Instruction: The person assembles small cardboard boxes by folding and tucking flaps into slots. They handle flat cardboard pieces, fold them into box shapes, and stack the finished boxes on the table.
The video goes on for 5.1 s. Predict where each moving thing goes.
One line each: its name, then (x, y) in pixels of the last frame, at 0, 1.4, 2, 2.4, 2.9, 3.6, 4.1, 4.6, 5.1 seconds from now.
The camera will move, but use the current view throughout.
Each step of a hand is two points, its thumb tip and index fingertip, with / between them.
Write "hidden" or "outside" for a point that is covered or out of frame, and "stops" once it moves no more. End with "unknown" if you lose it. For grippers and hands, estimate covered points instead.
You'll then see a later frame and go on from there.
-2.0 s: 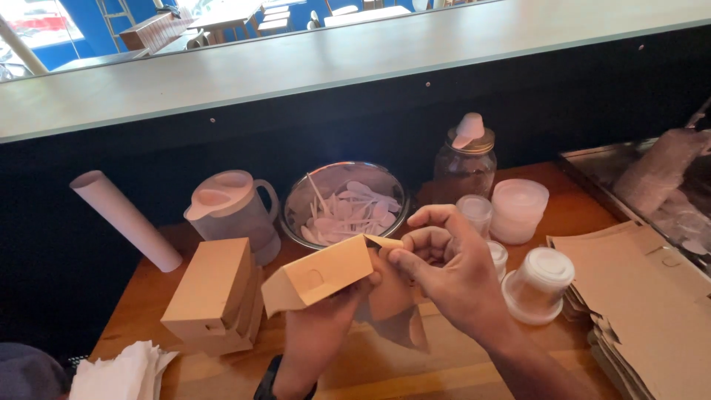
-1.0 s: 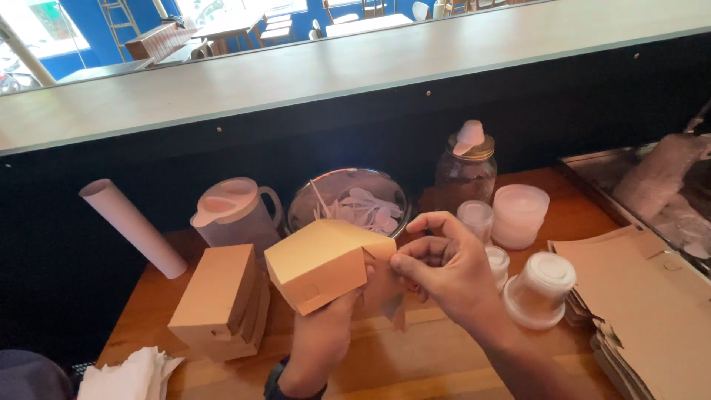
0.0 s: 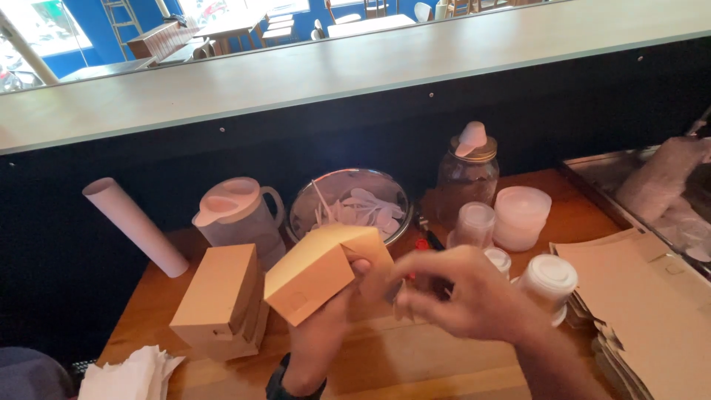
brown cardboard takeaway box: (331, 270) (330, 276) (342, 267) (359, 256) (363, 237) (328, 260) (327, 256) (317, 268) (312, 265)
left hand: (364, 273)/(338, 245) (375, 282)/(321, 251) (330, 255)/(322, 231) (332, 281)/(371, 238) (388, 293)/(387, 276) (364, 275)/(341, 252) (346, 260)/(337, 238) (373, 285)/(356, 244) (379, 279)/(355, 252)
right hand: (400, 290)/(396, 281) (389, 276)/(396, 282) (376, 340)/(373, 247) (377, 299)/(392, 209) (387, 286)/(397, 222) (395, 264)/(391, 252) (399, 259)/(394, 248) (382, 278)/(373, 260) (372, 293)/(361, 265)

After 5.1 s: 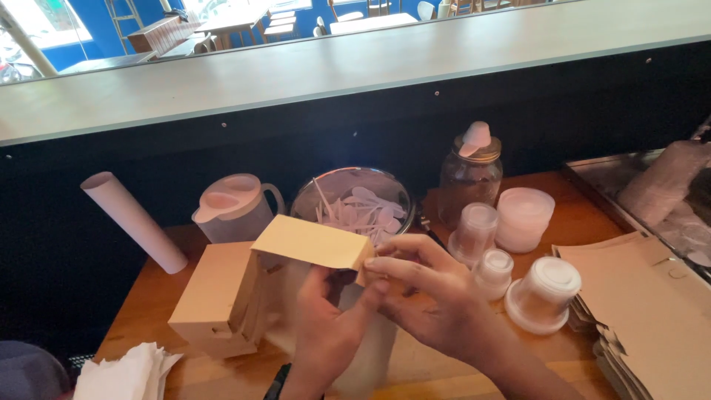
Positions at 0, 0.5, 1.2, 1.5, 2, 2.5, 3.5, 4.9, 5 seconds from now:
brown cardboard takeaway box: (317, 264) (317, 249) (374, 273) (397, 295) (413, 317) (420, 358) (423, 329) (384, 263) (390, 264)
left hand: (383, 280)/(359, 252) (376, 293)/(385, 273) (385, 322)/(410, 312) (387, 314)/(403, 272) (397, 322)/(400, 318) (429, 340)/(426, 336) (419, 309)/(412, 278) (411, 306)/(404, 280) (415, 306)/(404, 276)
right hand: (378, 294)/(367, 266) (405, 286)/(367, 273) (403, 310)/(403, 297) (401, 305)/(408, 278) (430, 280)/(436, 287) (409, 327)/(413, 326) (423, 269)/(408, 259) (416, 298)/(430, 249) (420, 293)/(433, 250)

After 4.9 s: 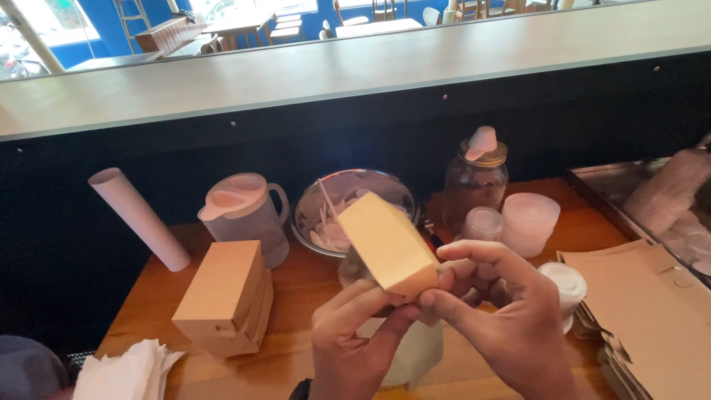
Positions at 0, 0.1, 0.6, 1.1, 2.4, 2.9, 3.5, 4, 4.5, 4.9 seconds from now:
brown cardboard takeaway box: (391, 264) (397, 266) (412, 295) (403, 287) (394, 278) (378, 278) (361, 275) (366, 278) stops
left hand: (419, 309)/(411, 282) (422, 309)/(411, 278) (408, 297)/(406, 288) (400, 292)/(395, 283) (405, 295)/(388, 285) (370, 273)/(352, 264) (362, 272)/(347, 260) (378, 277)/(374, 257) (380, 280)/(374, 261) (389, 286)/(385, 268)
right hand: (423, 300)/(438, 252) (427, 296)/(440, 253) (432, 277)/(447, 255) (420, 276)/(444, 258) (412, 268)/(419, 271) (415, 311)/(392, 277) (403, 296)/(398, 293) (405, 271)/(422, 288) (408, 275)/(413, 275) (406, 274)/(411, 279)

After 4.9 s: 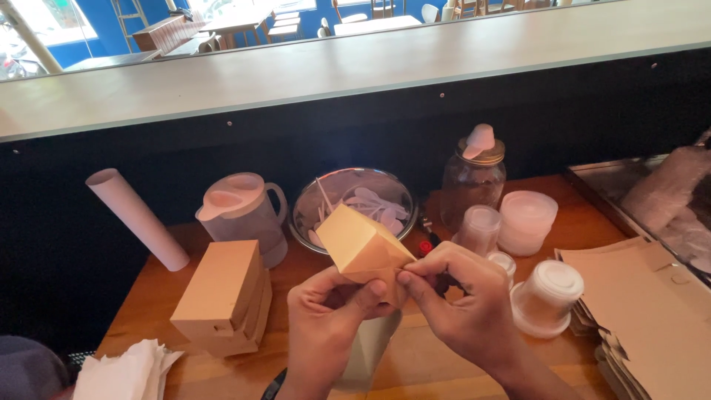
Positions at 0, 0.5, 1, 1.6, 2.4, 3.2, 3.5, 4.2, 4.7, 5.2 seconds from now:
brown cardboard takeaway box: (367, 276) (374, 283) (401, 274) (351, 264) (333, 286) (336, 298) (337, 291) (336, 286) (330, 265) (308, 282)
left hand: (386, 287)/(382, 268) (374, 269)/(372, 256) (369, 291)/(380, 293) (417, 305)/(421, 304) (389, 281)/(390, 263) (400, 290)/(396, 280) (398, 290)/(395, 282) (395, 288)/(391, 284) (398, 289)/(402, 276) (371, 285)/(359, 280)
right hand: (403, 275)/(409, 280) (390, 330)/(387, 317) (440, 254)/(444, 258) (408, 326)/(403, 255) (412, 277)/(410, 271) (418, 279)/(410, 263) (415, 279)/(405, 266) (413, 276)/(407, 252) (408, 278)/(423, 254) (377, 309)/(401, 281)

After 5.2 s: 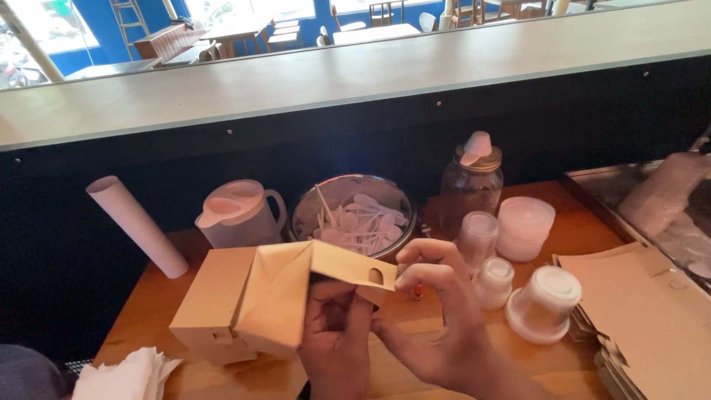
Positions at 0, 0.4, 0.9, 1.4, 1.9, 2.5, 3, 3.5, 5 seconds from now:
brown cardboard takeaway box: (308, 289) (300, 308) (296, 314) (312, 308) (316, 296) (307, 318) (291, 316) (394, 264) (384, 323)
left hand: (370, 292)/(358, 286) (372, 295)/(350, 287) (371, 296)/(357, 282) (382, 299)/(371, 277) (370, 292)/(369, 282) (371, 301)/(364, 298) (363, 297)/(343, 287) outside/(420, 321) (352, 357)/(346, 326)
right hand: (376, 316)/(399, 288) (373, 324)/(396, 290) (381, 320)/(387, 299) (398, 291)/(391, 282) (397, 288)/(390, 284) (387, 311)/(389, 286) (380, 317)/(377, 304) (426, 249)/(430, 229) (423, 308)/(425, 289)

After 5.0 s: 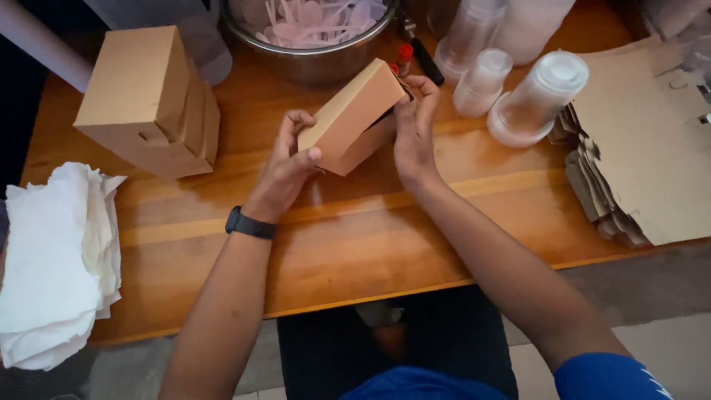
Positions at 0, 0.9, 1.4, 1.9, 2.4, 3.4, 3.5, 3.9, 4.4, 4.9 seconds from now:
brown cardboard takeaway box: (355, 120) (363, 112) (383, 122) (366, 108) (352, 130) (320, 129) (305, 131) (162, 35) (54, 64) (27, 57)
left hand: (318, 154)/(311, 126) (306, 126)/(336, 113) (375, 173)/(362, 97) (383, 165)/(348, 96) (377, 140)/(296, 71) (304, 127)/(275, 94) (297, 128)/(270, 99) (144, 171)/outside (180, 129)/(29, 122) (186, 169)/(86, 172)
right hand: (403, 99)/(407, 82) (419, 91)/(420, 80) (408, 93)/(411, 76) (366, 129)/(377, 90) (372, 148)/(360, 106) (335, 126)/(345, 95) (325, 135)/(340, 88) (196, 48)/outside (49, 41)/outside (136, 58)/(178, 10)

